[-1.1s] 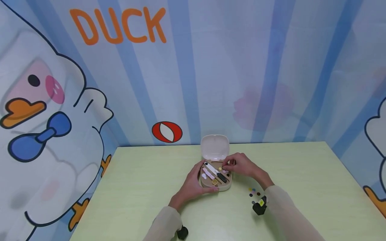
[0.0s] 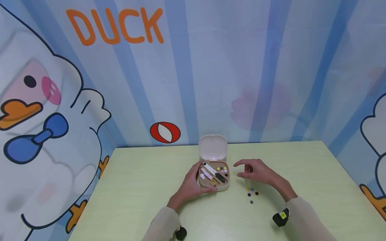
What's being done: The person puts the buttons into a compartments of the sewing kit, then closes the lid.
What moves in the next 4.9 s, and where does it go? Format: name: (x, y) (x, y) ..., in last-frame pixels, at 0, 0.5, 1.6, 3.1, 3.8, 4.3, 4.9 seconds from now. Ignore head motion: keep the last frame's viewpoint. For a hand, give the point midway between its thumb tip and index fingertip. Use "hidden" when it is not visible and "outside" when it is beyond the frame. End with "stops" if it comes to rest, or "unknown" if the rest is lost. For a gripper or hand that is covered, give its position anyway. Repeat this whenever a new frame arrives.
dark red button: (257, 193) (257, 193) (257, 193) (256, 193) (246, 182) (233, 177) (226, 174)
right hand: (232, 167) (242, 176) (250, 188) (251, 188) (241, 177) (230, 171) (224, 169)

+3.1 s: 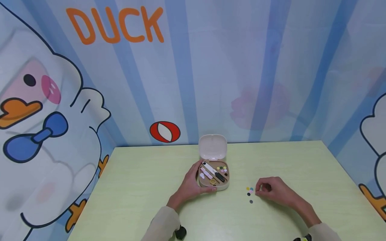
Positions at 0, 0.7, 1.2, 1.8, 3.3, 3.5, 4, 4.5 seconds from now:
dark red button: (256, 193) (245, 182) (233, 176) (226, 173) stops
right hand: (251, 187) (241, 177) (229, 171) (223, 169) (232, 168) (237, 172) (246, 180) (246, 184)

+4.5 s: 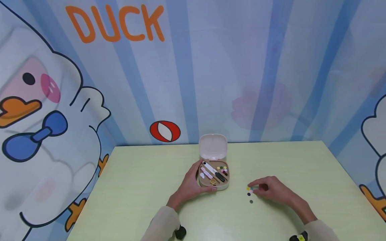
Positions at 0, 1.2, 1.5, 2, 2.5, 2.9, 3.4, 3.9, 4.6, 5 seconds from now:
light blue button: (252, 188) (251, 188) (248, 184) (238, 175) (230, 168) (225, 165) stops
right hand: (246, 184) (247, 183) (244, 179) (235, 170) (226, 164) (222, 162) (220, 161) (222, 160) (238, 171) (244, 178)

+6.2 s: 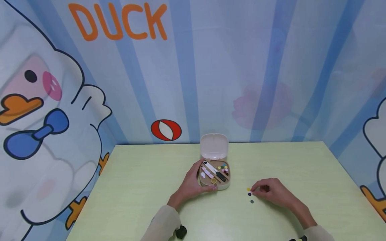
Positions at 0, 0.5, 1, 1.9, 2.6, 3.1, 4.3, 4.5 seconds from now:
pale pink button: (252, 191) (252, 191) (250, 187) (232, 170) (222, 166) stops
right hand: (247, 187) (248, 187) (246, 182) (228, 167) (220, 163) (218, 161) (234, 171) (238, 176)

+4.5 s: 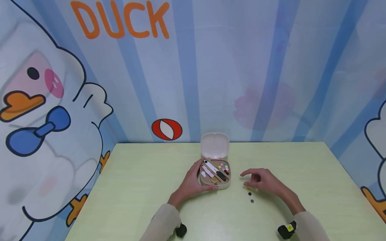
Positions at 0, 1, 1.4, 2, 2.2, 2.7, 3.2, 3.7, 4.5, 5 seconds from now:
yellow button: (249, 189) (249, 189) (248, 189) (245, 184) (242, 180) (232, 171) (225, 168) stops
right hand: (238, 176) (244, 185) (244, 185) (242, 180) (239, 176) (228, 168) (222, 165) (221, 162) (228, 161) (237, 174)

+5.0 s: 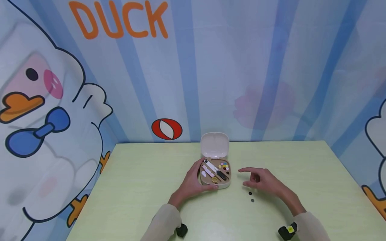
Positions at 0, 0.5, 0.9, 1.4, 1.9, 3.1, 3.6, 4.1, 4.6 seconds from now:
navy button: (250, 193) (250, 193) (250, 193) (250, 193) (250, 193) (233, 175) (227, 171) (224, 168) (224, 168)
right hand: (237, 174) (243, 183) (245, 186) (245, 188) (245, 188) (230, 171) (224, 168) (222, 165) (229, 166)

